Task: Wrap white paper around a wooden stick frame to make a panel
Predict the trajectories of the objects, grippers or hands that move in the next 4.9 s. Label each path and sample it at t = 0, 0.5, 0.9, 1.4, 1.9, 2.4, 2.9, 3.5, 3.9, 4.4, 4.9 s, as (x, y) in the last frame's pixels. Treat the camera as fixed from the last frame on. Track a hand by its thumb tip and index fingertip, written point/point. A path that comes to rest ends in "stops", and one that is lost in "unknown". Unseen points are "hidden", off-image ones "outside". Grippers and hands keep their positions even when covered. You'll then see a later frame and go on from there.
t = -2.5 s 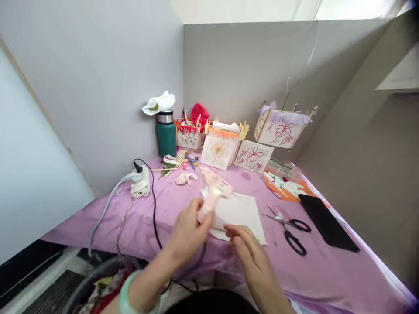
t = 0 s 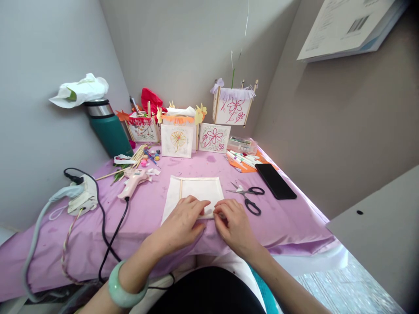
left hand: (200, 222)/(212, 205) (199, 217)/(212, 206) (197, 211)/(210, 203) (203, 215)/(207, 216) (209, 226)/(213, 217) (212, 226)/(215, 216) (214, 226)/(220, 214) (214, 224)/(219, 214) (214, 224)/(218, 214) (213, 226)/(219, 213) (193, 229)/(201, 218)
right hand: (218, 214)/(215, 217) (217, 214)/(215, 217) (217, 211)/(215, 213) (215, 211)/(214, 213) (233, 216)/(232, 215) (229, 215)/(223, 210) (232, 213)/(231, 218) (228, 206)/(231, 212) (232, 220)/(224, 217) (223, 215)/(217, 214) (219, 223)/(209, 217)

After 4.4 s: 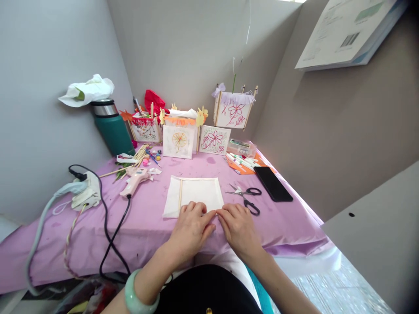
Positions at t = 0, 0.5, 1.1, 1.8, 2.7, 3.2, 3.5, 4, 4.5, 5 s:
left hand: (212, 224)/(217, 213) (192, 227)/(200, 216) (198, 225)/(198, 214) (195, 223)/(197, 215) (214, 222)/(217, 215) (220, 221)/(224, 216) stops
right hand: (222, 215)/(216, 213) (217, 221)/(208, 215) (212, 216)/(207, 215) (212, 217)/(207, 216) (227, 216)/(221, 214) (231, 214)/(231, 218) (230, 212)/(228, 217) (230, 210)/(230, 214) (225, 207)/(228, 210) (228, 218)/(222, 216)

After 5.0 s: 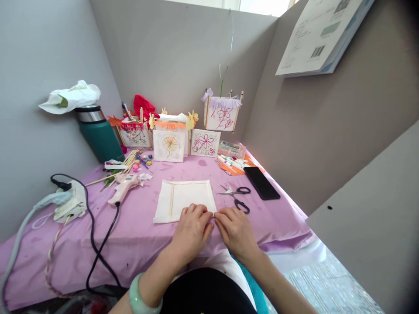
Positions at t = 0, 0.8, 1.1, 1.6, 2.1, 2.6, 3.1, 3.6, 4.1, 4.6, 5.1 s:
white paper panel with stick frame: (186, 200) (186, 200) (185, 200) (185, 200) (186, 201) (188, 203) (194, 196) (201, 202) (202, 202) (199, 201) (198, 202)
black-handled scissors: (233, 194) (233, 194) (233, 194) (233, 194) (233, 194) (233, 193) (241, 202) (256, 219) (259, 222) (232, 252) (220, 266)
left hand: (212, 222)/(214, 218) (188, 223)/(192, 218) (189, 224)/(192, 220) (177, 223)/(183, 219) (170, 204)/(174, 196) (183, 183)/(179, 183) (179, 180)/(177, 184) (169, 188)/(172, 185) (181, 202)/(181, 189) (188, 237)/(192, 229) (185, 238)/(193, 232)
right hand: (219, 219)/(213, 217) (204, 219)/(199, 219) (199, 217)/(199, 222) (196, 219)/(196, 222) (208, 212)/(201, 210) (238, 197)/(233, 194) (248, 205)/(242, 203) (270, 226)/(257, 218) (267, 229)/(259, 220) (241, 264)/(228, 249) (223, 284)/(214, 269)

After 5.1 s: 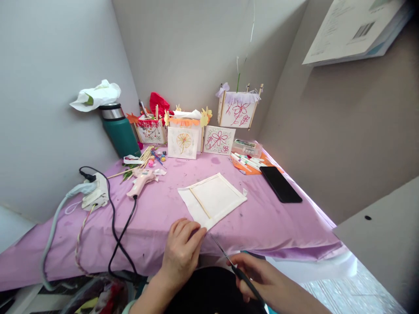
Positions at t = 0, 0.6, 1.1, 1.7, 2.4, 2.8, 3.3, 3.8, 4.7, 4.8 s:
black-handled scissors: (236, 269) (226, 262) (219, 253) (220, 254) (215, 246) (210, 238) (211, 237) (205, 228) stops
right hand: (239, 287)/(228, 270) (226, 273)/(220, 267) (217, 262)/(213, 260) (216, 260)/(216, 261) (210, 249)/(212, 259) (205, 240)/(211, 252) (206, 243)/(212, 250) (197, 232)/(205, 241) (195, 228)/(204, 235) (197, 229)/(205, 237)

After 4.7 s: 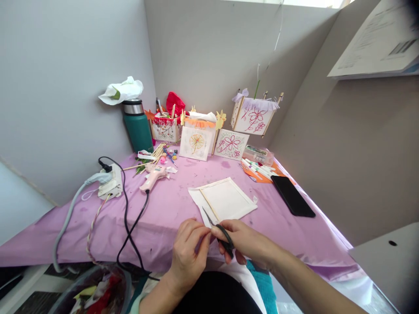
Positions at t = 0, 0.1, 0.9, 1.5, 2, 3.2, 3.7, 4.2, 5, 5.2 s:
black-handled scissors: (217, 228) (217, 228) (212, 221) (210, 219) (208, 214) (205, 208) (203, 203) (202, 201) (200, 201) (208, 195)
narrow white paper strip: hidden hidden hidden hidden hidden hidden (198, 211) (197, 209) (197, 210) (190, 204)
left hand: (206, 234)/(212, 233) (205, 234)/(211, 233) (205, 235)/(211, 233) (205, 235)/(211, 234) (204, 236)/(211, 234) (203, 235)/(209, 235) (202, 236)/(207, 234) (201, 236)/(207, 235) (200, 237)/(205, 236) (188, 218)/(190, 216)
right hand: (208, 230)/(214, 238) (209, 231)/(216, 240) (203, 222)/(210, 234) (201, 221)/(209, 232) (201, 215)/(209, 226) (196, 209)/(206, 222) (196, 204)/(203, 216) (193, 200)/(202, 216) (192, 201)/(200, 208) (200, 198)/(208, 206)

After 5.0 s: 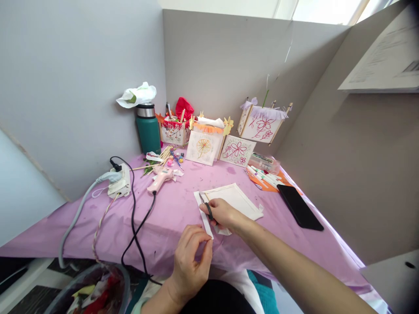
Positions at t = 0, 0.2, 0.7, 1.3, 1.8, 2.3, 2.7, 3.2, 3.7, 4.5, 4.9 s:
black-handled scissors: (206, 206) (215, 201) (256, 228) (256, 262) (248, 263) (244, 265) (249, 268) (248, 271) (239, 264) stops
narrow white paper strip: (204, 215) (197, 208) (191, 199) (185, 188) stops
left hand: (206, 243)/(212, 242) (196, 222)/(197, 221) (199, 186)/(198, 181) (225, 228)/(221, 229) (219, 236)/(226, 233) (222, 237)/(226, 227) (221, 238)/(225, 239) (220, 238)/(225, 239) (219, 240)/(225, 240) stops
right hand: (198, 205)/(206, 213) (207, 203)/(215, 212) (250, 231)/(248, 232) (256, 274)/(250, 269) (246, 270)/(239, 267) (241, 271)/(236, 271) (249, 276)/(245, 279) (246, 277)/(242, 285) (236, 267)/(233, 274) (236, 273)/(233, 279) (236, 270)/(237, 279)

